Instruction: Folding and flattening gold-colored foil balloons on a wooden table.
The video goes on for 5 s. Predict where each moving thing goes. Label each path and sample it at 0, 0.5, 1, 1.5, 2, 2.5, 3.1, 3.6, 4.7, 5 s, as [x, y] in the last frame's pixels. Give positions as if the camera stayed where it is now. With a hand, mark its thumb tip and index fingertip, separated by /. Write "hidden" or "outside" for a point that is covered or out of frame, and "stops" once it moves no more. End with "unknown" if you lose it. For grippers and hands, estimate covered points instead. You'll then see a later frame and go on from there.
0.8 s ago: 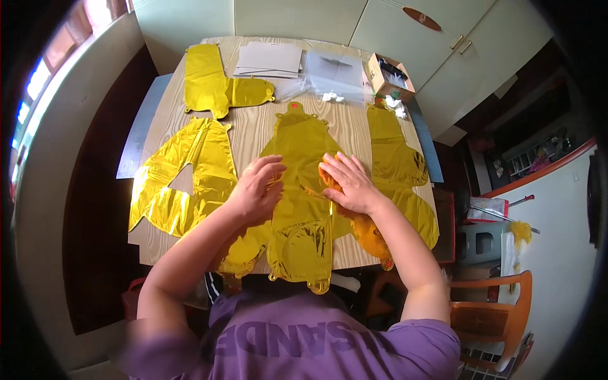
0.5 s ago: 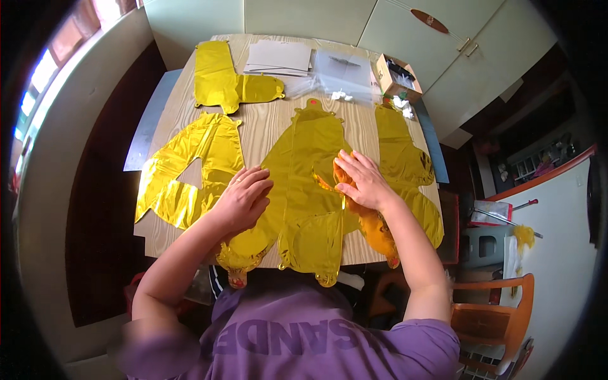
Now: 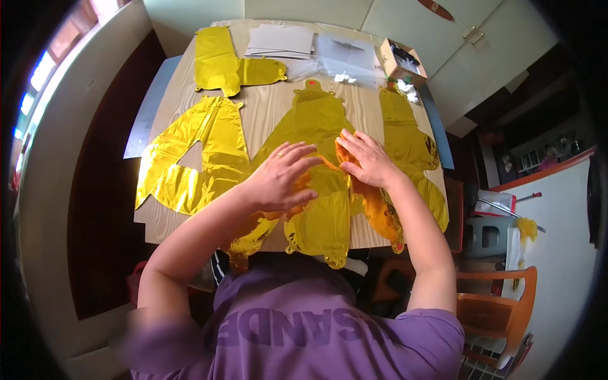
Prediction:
left hand: [311, 196]/[319, 158] [315, 207]/[321, 169] [316, 206]/[323, 169] [307, 211]/[320, 171] [303, 209]/[319, 168] [283, 189]/[293, 162] [283, 194]/[295, 166] [305, 198]/[316, 172] [307, 188]/[317, 165] [341, 169]/[351, 155]
right hand: [344, 165]/[340, 138] [394, 224]/[407, 230] [385, 222]/[392, 223] [334, 220]/[334, 216] [336, 177]/[340, 155] [343, 178]/[345, 156] [326, 195]/[329, 167] [333, 190]/[336, 163] [341, 200]/[341, 172] [340, 200]/[341, 172]

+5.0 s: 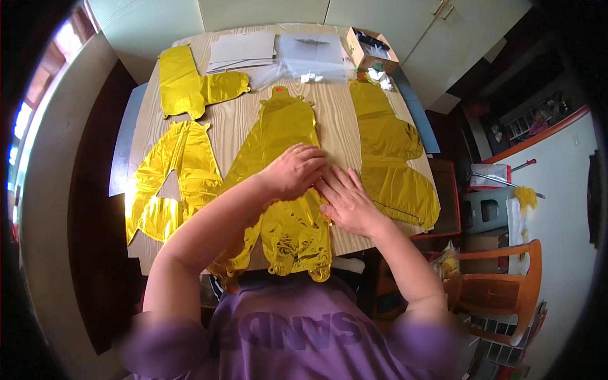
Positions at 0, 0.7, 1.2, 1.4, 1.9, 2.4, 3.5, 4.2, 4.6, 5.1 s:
left hand: [318, 175]/[326, 159] [313, 144]/[320, 129] [239, 234]/[205, 193] [234, 226]/[214, 185] [268, 189]/[273, 165] [281, 203]/[281, 172] [273, 203]/[273, 173] [274, 206]/[273, 175] [268, 206]/[271, 175] [264, 256]/[268, 237]
right hand: [322, 207]/[318, 177] [328, 230]/[320, 202] [319, 222]/[316, 201] [318, 224]/[314, 203] [323, 220]/[318, 199] [323, 208]/[323, 192] [278, 257]/[275, 241] [270, 255]/[269, 232] [282, 242]/[281, 219] [309, 220]/[305, 203]

